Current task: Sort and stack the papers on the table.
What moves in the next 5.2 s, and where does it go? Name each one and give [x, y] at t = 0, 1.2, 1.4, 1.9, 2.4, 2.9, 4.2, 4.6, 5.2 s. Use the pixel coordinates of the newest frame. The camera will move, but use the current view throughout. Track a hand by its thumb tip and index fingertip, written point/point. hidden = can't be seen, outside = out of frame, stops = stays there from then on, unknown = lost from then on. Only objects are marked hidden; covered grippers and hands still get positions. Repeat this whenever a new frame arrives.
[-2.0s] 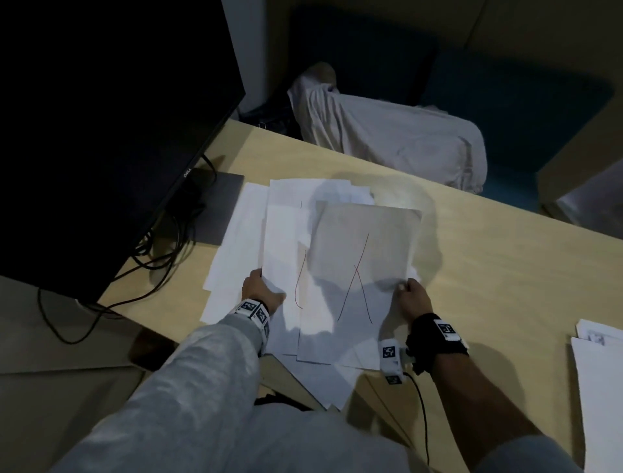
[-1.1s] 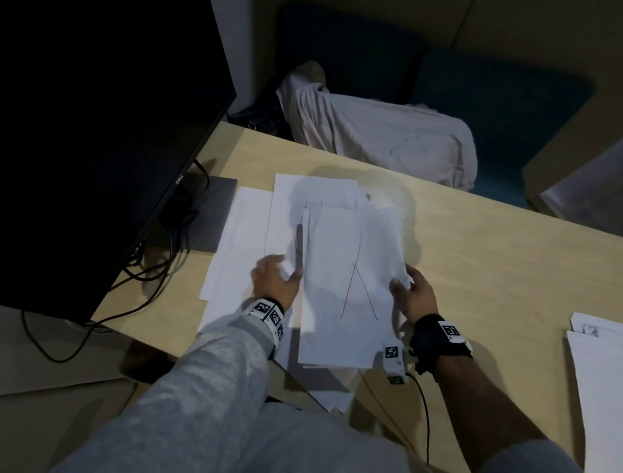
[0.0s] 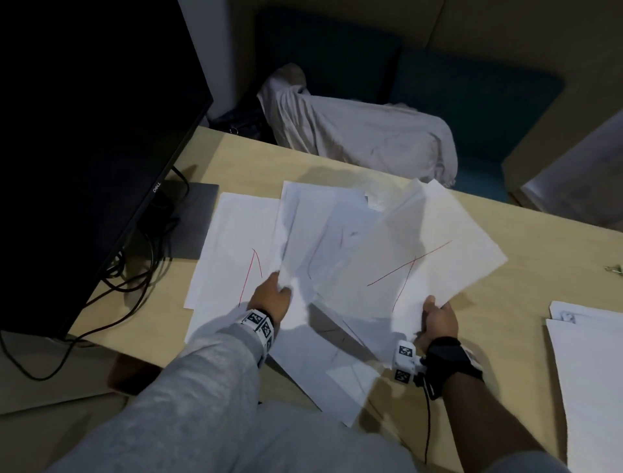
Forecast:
paper stack with red Y: [409, 268] [400, 289] [409, 285] [442, 276] [430, 279] [398, 288] [360, 271] [367, 278] [357, 279]
paper with red D: hidden [318, 245] [319, 246] [348, 247] [369, 232] hidden hidden hidden hidden
paper with red N: [238, 265] [238, 265] [238, 265] [238, 265] [238, 265] [238, 265] [276, 262] [308, 248] hidden
left hand: [290, 286]/[278, 271] [346, 296]/[352, 288] [317, 287]/[298, 264] [308, 281]/[302, 264] [336, 286]/[325, 271] [337, 277]/[331, 276] [276, 281]/[255, 275] [312, 289]/[309, 275] [319, 289]/[317, 267]
right hand: [429, 296]/[425, 294] [436, 304]/[445, 298] [444, 302]/[446, 292] [456, 299]/[443, 311] [454, 303]/[453, 308] [433, 299]/[434, 291] [386, 290]/[391, 287] [402, 296]/[403, 298] [392, 283]/[402, 279]

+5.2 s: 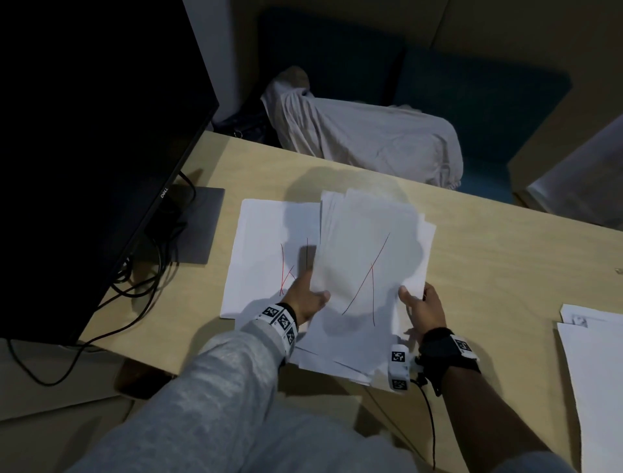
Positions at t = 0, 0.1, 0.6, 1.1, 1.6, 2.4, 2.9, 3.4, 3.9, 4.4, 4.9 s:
paper stack with red Y: [365, 283] [366, 280] [384, 290] [394, 302] [416, 313] [378, 335] [389, 315] stops
paper with red M: [274, 258] [274, 258] [277, 275] [284, 253] [357, 278] [403, 315] [412, 316] [448, 347] stops
paper with red G: hidden hidden hidden hidden hidden [311, 247] [340, 270] [336, 216] [377, 176] [463, 269] [613, 383]
left hand: [327, 293]/[324, 272] [324, 296]/[322, 272] [264, 303]/[221, 279] [256, 284]/[248, 276] [327, 295]/[313, 281] [285, 256]/[280, 255] [352, 304]/[339, 278] [320, 226]/[321, 220] [345, 184]/[347, 181] [423, 275]/[420, 271] [565, 393]/[557, 388]
right hand: [400, 287]/[410, 283] [397, 284]/[406, 281] [414, 295]/[423, 295] [431, 313]/[435, 306] [423, 291]/[427, 301] [426, 323]/[440, 304] [406, 324]/[433, 297] [411, 307]/[424, 299] [399, 332]/[396, 306] [486, 289]/[495, 283] outside

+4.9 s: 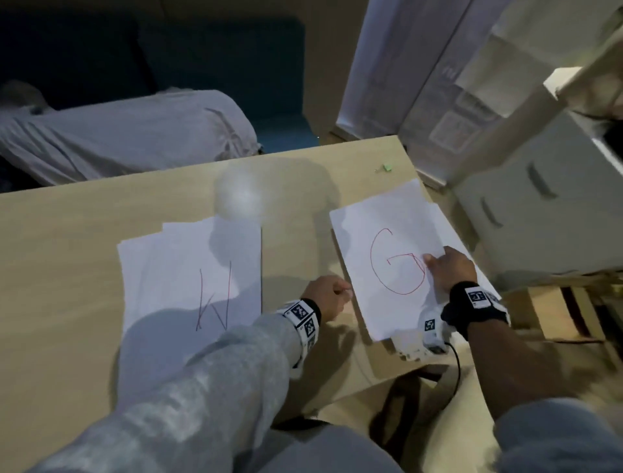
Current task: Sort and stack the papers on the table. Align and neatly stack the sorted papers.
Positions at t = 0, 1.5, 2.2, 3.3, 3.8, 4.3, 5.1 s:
paper with red G: [391, 260] [353, 281] [290, 259] [194, 303] [203, 289] [195, 288] [129, 191]
thick stack of white papers: [443, 249] [351, 298] [292, 265] [217, 308] [220, 302] [213, 301] [147, 170]
left hand: [351, 292]/[350, 290] [343, 292]/[306, 284] [263, 267]/[247, 252] [156, 312]/[124, 321] [145, 322]/[139, 290] [159, 309]/[135, 305] [95, 236]/[54, 237]
right hand: [426, 256]/[438, 267] [380, 278]/[403, 272] [329, 252]/[332, 246] [215, 292]/[242, 278] [217, 265]/[251, 262] [217, 263]/[253, 265] [163, 206]/[188, 180]

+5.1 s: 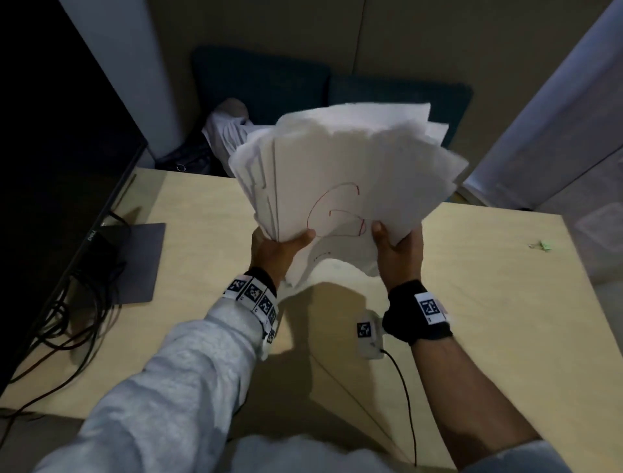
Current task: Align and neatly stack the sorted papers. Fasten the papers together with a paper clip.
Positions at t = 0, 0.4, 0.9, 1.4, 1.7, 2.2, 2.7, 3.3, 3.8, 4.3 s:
paper with red G: [339, 205] [333, 244] [329, 245] [322, 254] [318, 263] [320, 287] stops
thick stack of white papers: [341, 190] [338, 219] [337, 227] [325, 229] [318, 253] [320, 281] [320, 276] stops
green binder clip: [543, 246] [543, 246] [543, 246] [543, 246] [543, 246] [543, 246] [543, 246] [543, 246] [516, 262] [487, 280]
left hand: [313, 232]/[276, 222] [313, 217]/[297, 202] [307, 247]/[292, 240] [294, 270]/[285, 266] [295, 273]/[284, 270] [296, 311]/[280, 313] [377, 308]/[379, 294] [467, 306]/[463, 265] [467, 309]/[468, 265] [477, 285]/[470, 268]
right hand: [372, 225]/[392, 210] [375, 215]/[390, 199] [361, 254]/[367, 242] [362, 286]/[369, 277] [366, 291]/[369, 289] [355, 316]/[370, 312] [407, 332]/[417, 317] [534, 289]/[536, 278] [527, 260]/[532, 245] [492, 280]/[490, 279]

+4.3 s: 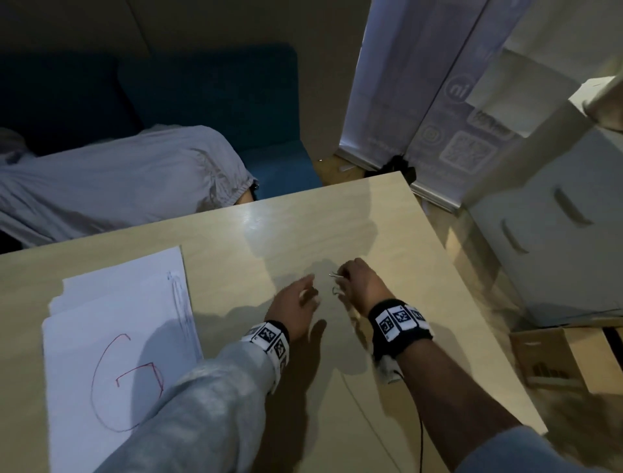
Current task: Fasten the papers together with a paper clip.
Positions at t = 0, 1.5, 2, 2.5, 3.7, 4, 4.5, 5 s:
green binder clip: [338, 277] [38, 407] [53, 399] [85, 380] [232, 410] [229, 427] stops
left hand: [320, 295]/[313, 273] [62, 400]/[60, 399] [57, 389]/[60, 378] [78, 375]/[85, 359] [201, 446]/[213, 387] [191, 458]/[222, 399] [206, 454]/[222, 402] [192, 416]/[219, 385]
right hand: [340, 278]/[341, 274] [55, 412]/[51, 425] [65, 394]/[65, 379] [125, 363]/[109, 356] [234, 410]/[240, 411] [231, 429]/[234, 436] [232, 432]/[237, 433] [232, 430]/[238, 427]

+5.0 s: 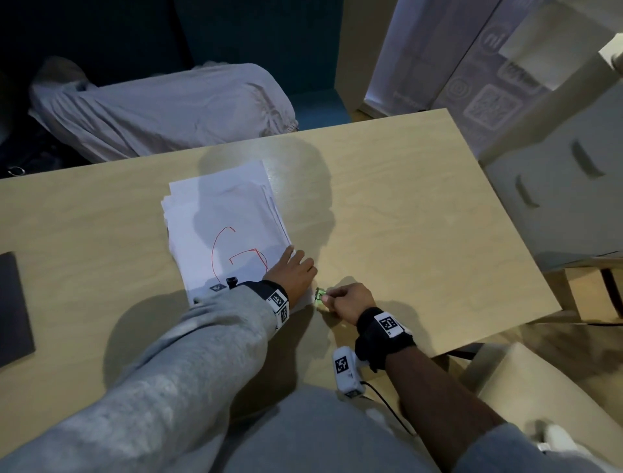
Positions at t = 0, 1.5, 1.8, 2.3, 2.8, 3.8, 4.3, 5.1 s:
paper with red G: [234, 254] [224, 263] [222, 261] [218, 261] [217, 264] [205, 265] [202, 266] [205, 275]
thick stack of white papers: [231, 244] [221, 253] [219, 253] [216, 251] [214, 254] [202, 256] [197, 256] [199, 269]
green binder clip: [320, 295] [316, 302] [312, 307] [305, 308] [299, 313] [294, 308] [294, 306] [301, 296]
left hand: [292, 284]/[309, 266] [299, 301]/[303, 297] [295, 293]/[306, 296] [279, 295]/[298, 289] [291, 308]/[297, 294] [284, 306]/[291, 301] [282, 302]/[289, 298] [286, 294]/[294, 290]
right hand: [323, 296]/[325, 297] [321, 302]/[324, 305] [314, 307]/[318, 310] [308, 309]/[313, 312] [300, 313]/[305, 317] [292, 310]/[301, 312] [294, 308]/[301, 311] [280, 300]/[297, 285]

